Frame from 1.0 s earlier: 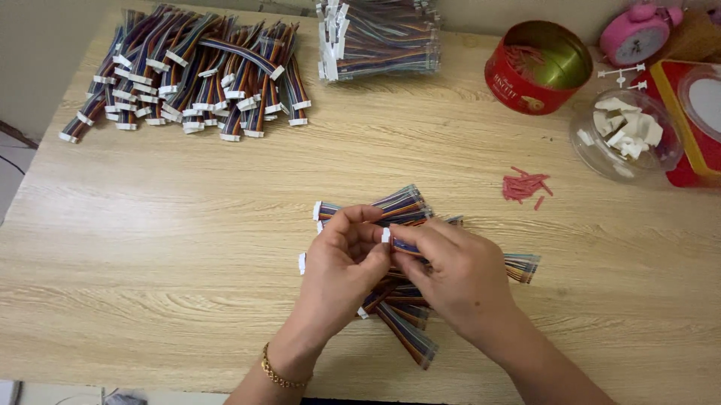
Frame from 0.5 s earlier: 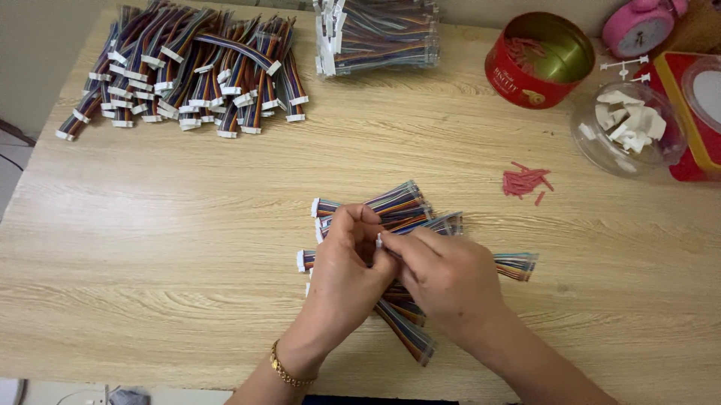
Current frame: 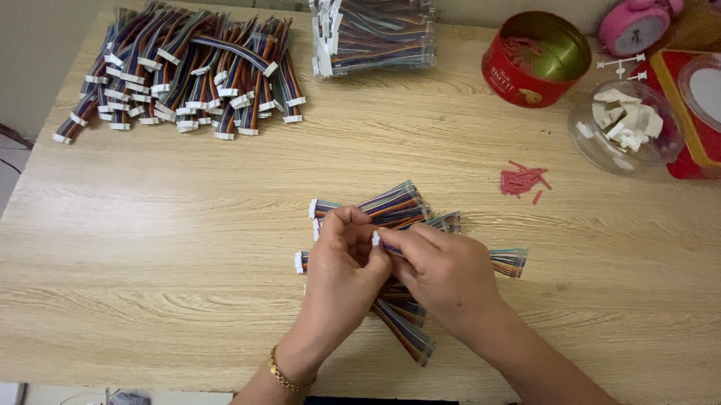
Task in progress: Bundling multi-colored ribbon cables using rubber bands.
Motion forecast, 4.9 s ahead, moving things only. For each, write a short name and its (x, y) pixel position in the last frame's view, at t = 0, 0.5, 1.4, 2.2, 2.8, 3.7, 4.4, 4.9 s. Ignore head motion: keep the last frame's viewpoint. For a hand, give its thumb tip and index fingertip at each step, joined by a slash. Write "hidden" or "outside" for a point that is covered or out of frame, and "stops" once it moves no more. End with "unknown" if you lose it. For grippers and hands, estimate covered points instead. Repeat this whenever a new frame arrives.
single multi-colored ribbon cable with white connector: (448, 254) (452, 252) (459, 262) (450, 248) (395, 234) hidden hidden hidden
bunch of multi-colored ribbon cables: (389, 266) (389, 266) (389, 266) (389, 266) (389, 266) (364, 245) (328, 228) (272, 158)
left hand: (385, 245)/(371, 220) (382, 244)/(376, 219) (390, 251)/(388, 225) (383, 248)/(392, 228) (337, 223)/(339, 209) (311, 240)/(282, 198) (322, 237)/(320, 211) (276, 190)/(263, 170)
right hand: (394, 260)/(384, 233) (396, 256)/(392, 228) (400, 262)/(393, 232) (402, 255)/(401, 229) (372, 230)/(380, 186) (363, 277)/(348, 194) (371, 251)/(361, 181) (407, 212)/(419, 156)

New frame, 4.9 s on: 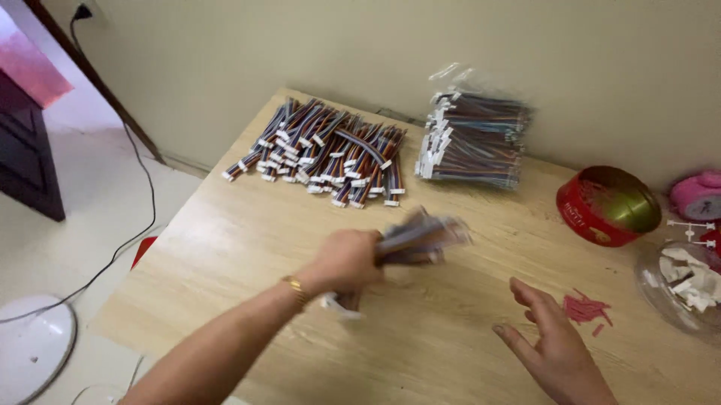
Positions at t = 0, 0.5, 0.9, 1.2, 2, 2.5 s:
bunch of multi-colored ribbon cables: (392, 250) (333, 124) (334, 127) hidden hidden hidden
clear plastic bag of ribbon cables: (474, 137) (474, 137) (474, 137) (470, 144) (488, 293) (469, 326)
left hand: (380, 272)/(372, 253) (344, 133)/(336, 132) (428, 128)/(393, 102) (464, 114)/(416, 100) (461, 271)/(438, 241) (397, 350)/(389, 314)
right hand: (490, 326)/(506, 279) (487, 319)/(494, 285) (515, 221)/(532, 199) (520, 149)/(541, 147) (560, 283)/(550, 283) (571, 310)/(576, 289)

